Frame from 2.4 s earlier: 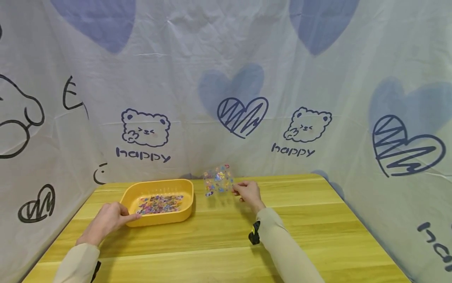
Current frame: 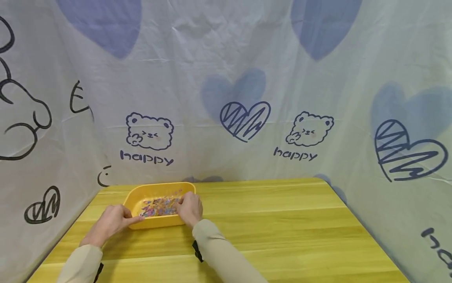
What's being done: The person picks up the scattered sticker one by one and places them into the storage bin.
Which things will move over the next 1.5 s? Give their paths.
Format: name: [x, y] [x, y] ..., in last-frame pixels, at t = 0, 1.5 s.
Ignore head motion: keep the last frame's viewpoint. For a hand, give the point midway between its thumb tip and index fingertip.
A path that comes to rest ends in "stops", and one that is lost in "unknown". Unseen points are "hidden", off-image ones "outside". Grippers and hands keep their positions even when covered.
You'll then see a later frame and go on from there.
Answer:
left hand: [141, 218] [147, 210]
right hand: [178, 204] [229, 200]

